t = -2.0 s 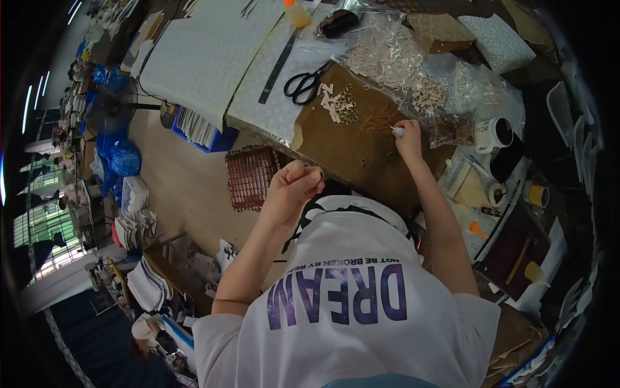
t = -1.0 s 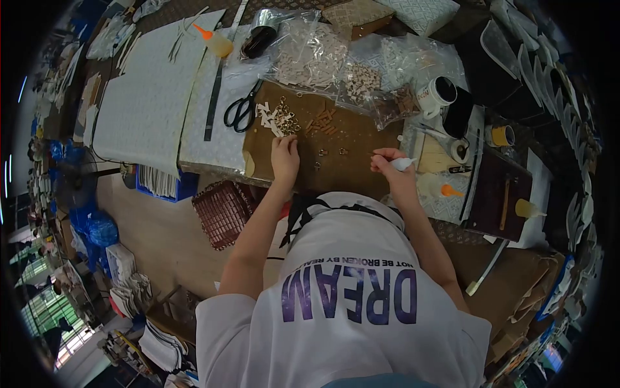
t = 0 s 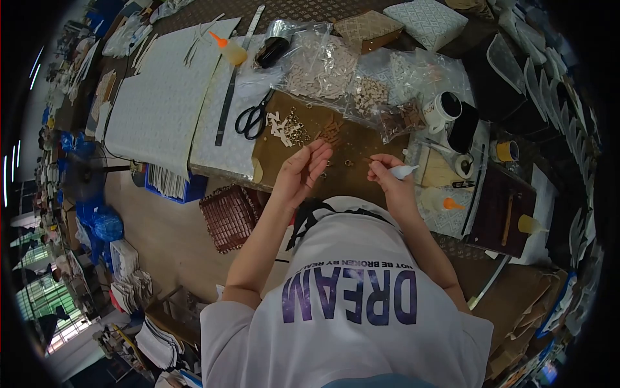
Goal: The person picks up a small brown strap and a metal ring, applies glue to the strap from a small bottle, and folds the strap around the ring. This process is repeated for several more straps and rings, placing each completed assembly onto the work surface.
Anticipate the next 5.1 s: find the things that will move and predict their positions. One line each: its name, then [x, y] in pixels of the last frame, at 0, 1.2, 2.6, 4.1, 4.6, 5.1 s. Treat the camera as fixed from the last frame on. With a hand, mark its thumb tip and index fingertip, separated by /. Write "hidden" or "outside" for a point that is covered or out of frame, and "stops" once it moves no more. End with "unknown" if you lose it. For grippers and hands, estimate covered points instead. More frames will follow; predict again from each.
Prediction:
small white glue bottle: [401, 172] [404, 171] [403, 183] [393, 172] [390, 173] [431, 164]
small metal ring: hidden [306, 133] [371, 170] [363, 166] stops
left hand: [307, 149]/[319, 141] [307, 137]/[305, 134] [366, 172]/[370, 164] [355, 162]/[360, 154] [353, 162]/[358, 155] [356, 167]/[359, 159]
right hand: [377, 163]/[374, 158] [380, 161]/[376, 157] [378, 176]/[380, 173] [402, 181]/[400, 160] [397, 183]/[396, 161] [419, 169]/[423, 160]

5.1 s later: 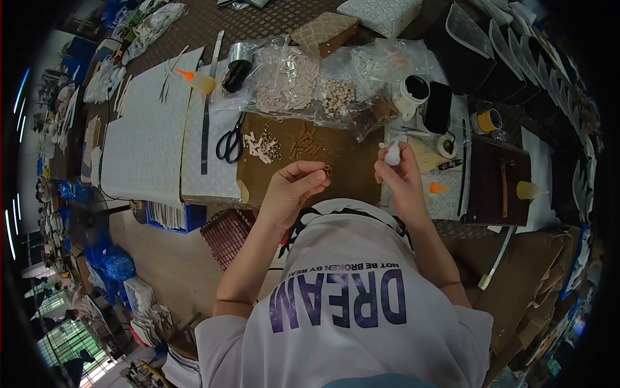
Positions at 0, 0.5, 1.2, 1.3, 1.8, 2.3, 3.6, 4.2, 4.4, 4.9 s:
small white glue bottle: [393, 154] [396, 168] [358, 153] [343, 150] [323, 150] [320, 150] [344, 142] [378, 165] [381, 163] [386, 164]
small metal ring: [327, 171] [330, 177] [309, 175] [295, 178] [257, 191] [266, 190] hidden hidden hidden hidden
small brown strap: [326, 169] [328, 174] [307, 174] [293, 177] [255, 191] [264, 190] hidden hidden hidden hidden
small metal ring: hidden hidden hidden hidden hidden hidden [303, 153] [342, 163] [345, 166] [351, 166]
small brown strap: hidden hidden hidden hidden hidden [317, 142] [319, 147] [345, 159] [348, 162] [354, 164]
left hand: [317, 174]/[320, 165] [321, 177]/[323, 169] [304, 174]/[289, 175] [291, 177]/[276, 183] [253, 194]/[240, 210] [265, 191]/[254, 203] [296, 152]/[300, 147] [334, 156]/[337, 149] [336, 161]/[340, 154] [345, 167]/[348, 159]
right hand: [380, 162]/[385, 152] [371, 164]/[366, 158] [340, 149]/[339, 146] [328, 150]/[329, 146] [325, 150]/[321, 145] [326, 151]/[322, 145] [324, 146]/[324, 146] [355, 168]/[349, 161] [358, 166]/[350, 164] [362, 170]/[357, 164]

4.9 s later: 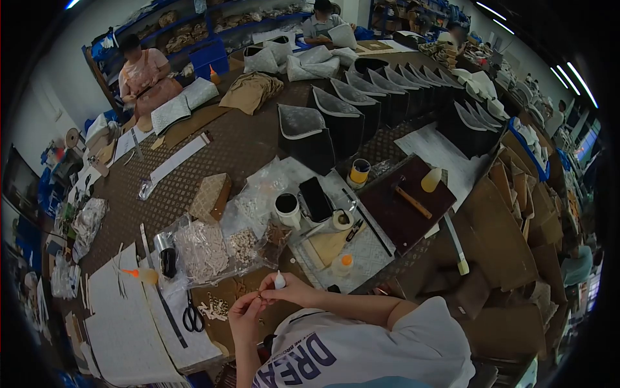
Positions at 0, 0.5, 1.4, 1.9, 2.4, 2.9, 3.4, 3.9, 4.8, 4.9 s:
small white glue bottle: [279, 281] [278, 287] [258, 295] [258, 295] [257, 294] [258, 294] [258, 292] [264, 279] stops
small metal ring: [260, 296] [262, 299] [248, 303] [249, 303] [249, 303] [249, 303] [248, 304] [250, 303] [249, 307] [247, 308]
small brown strap: [260, 294] [261, 297] [246, 301] [247, 302] [247, 301] [248, 302] [247, 302] [248, 302] [247, 307] [246, 308]
left hand: [256, 299]/[255, 293] [256, 303]/[255, 296] [237, 307]/[238, 299] [239, 307]/[239, 300] [239, 307]/[240, 301] [240, 307]/[241, 300] [239, 308]/[240, 302] [243, 308]/[242, 303] [244, 310]/[235, 314] [243, 311]/[234, 317]
right hand: [265, 295]/[262, 293] [262, 299]/[263, 297] [265, 300]/[253, 288] [265, 300]/[254, 290] [264, 298]/[253, 288] [264, 298]/[254, 289] [264, 297]/[254, 288] [266, 281]/[261, 276] stops

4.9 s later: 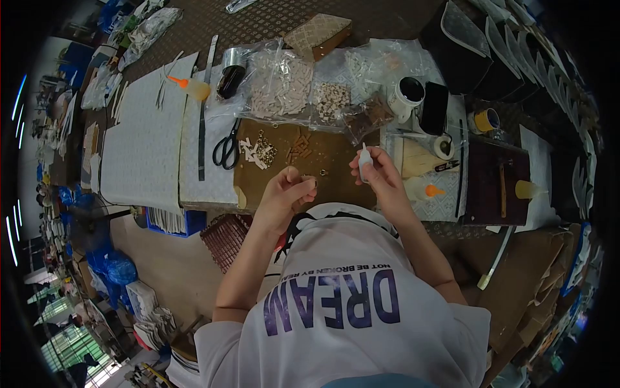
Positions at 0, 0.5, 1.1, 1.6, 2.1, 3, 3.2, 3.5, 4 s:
small white glue bottle: [365, 162] [345, 166] [311, 155] [327, 151] [347, 170] [369, 173] [373, 178] [370, 182] [381, 165]
small metal ring: [314, 179] [281, 190] [258, 197] [291, 183] [286, 184] hidden hidden hidden hidden
small brown strap: [312, 178] [279, 189] [256, 197] [289, 183] [284, 185] hidden hidden hidden hidden
small metal ring: hidden hidden hidden hidden [267, 158] [328, 180] [334, 184] [339, 184] [334, 172]
small brown strap: hidden hidden [302, 151] [312, 155] [318, 169] [333, 178] [338, 180] [341, 182] [334, 169]
left hand: [311, 183]/[294, 183] [277, 190]/[263, 195] [255, 197]/[244, 208] [285, 183]/[284, 181] [270, 162]/[267, 160] [319, 180]/[328, 170] [327, 184]/[333, 173] [335, 186]/[336, 176] [327, 173]/[329, 165]
right hand: [367, 164]/[359, 154] [325, 173]/[326, 162] [309, 156]/[308, 151] [315, 155]/[318, 153] [326, 172]/[326, 167] [342, 180]/[338, 173] [344, 186]/[343, 179] [346, 190]/[349, 186] [372, 177]/[374, 164]

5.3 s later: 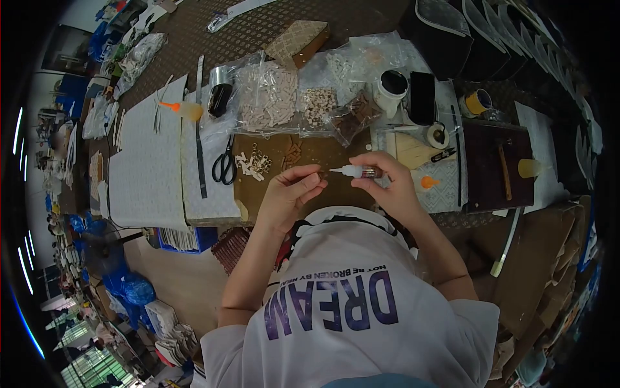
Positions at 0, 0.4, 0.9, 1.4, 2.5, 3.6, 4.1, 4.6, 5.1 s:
small white glue bottle: [357, 171] [371, 155] [372, 155] [372, 156] hidden [365, 189] [364, 193] [360, 196] [366, 184]
small metal ring: [323, 175] [324, 179] [325, 182] [322, 183] [320, 184] [329, 190] [330, 195] [331, 195] [335, 184]
small brown strap: [322, 172] [323, 177] [323, 180] [320, 183] [318, 183] [332, 189] [333, 194] [335, 195] [341, 182]
left hand: [313, 177]/[316, 168] [317, 179]/[317, 172] [320, 183]/[314, 176] [319, 186]/[304, 183] [317, 185]/[301, 187] [327, 195]/[316, 190] [327, 201]/[316, 195] [329, 201]/[318, 196] [288, 165]/[290, 161]
right hand: [358, 181]/[357, 161] [370, 167]/[369, 149] stops

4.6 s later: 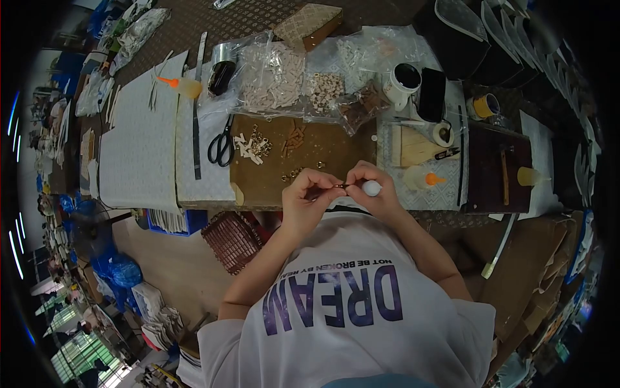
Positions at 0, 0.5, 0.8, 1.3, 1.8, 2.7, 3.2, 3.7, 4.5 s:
small white glue bottle: [371, 188] [378, 176] [384, 166] [365, 146] [370, 159] [374, 194] [371, 197] [371, 197] [371, 207]
small black oblong object: [222, 77] [222, 77] [222, 77] [181, 103] [178, 126] stops
small metal ring: [341, 185] [345, 174] [352, 160] [335, 140] [335, 150] [339, 188] [336, 192] [339, 193] [342, 201]
small brown strap: [345, 185] [352, 172] [357, 159] [340, 140] [341, 151] [343, 187] [338, 191] [341, 192] [344, 200]
left hand: [338, 191]/[328, 185] [297, 150]/[299, 146] [219, 98]/[217, 93] [185, 116]/[182, 111] [277, 118]/[281, 109] [332, 196]/[332, 190] [329, 203]/[330, 197] [329, 201]/[331, 196] [335, 205]/[334, 200]
right hand: [348, 189]/[349, 184] [352, 177]/[356, 176] [358, 164]/[361, 163] [339, 143]/[343, 142] [345, 154]/[348, 156] [343, 193]/[346, 183] [339, 196]/[342, 188] [341, 193]/[344, 188] [347, 202]/[350, 197]

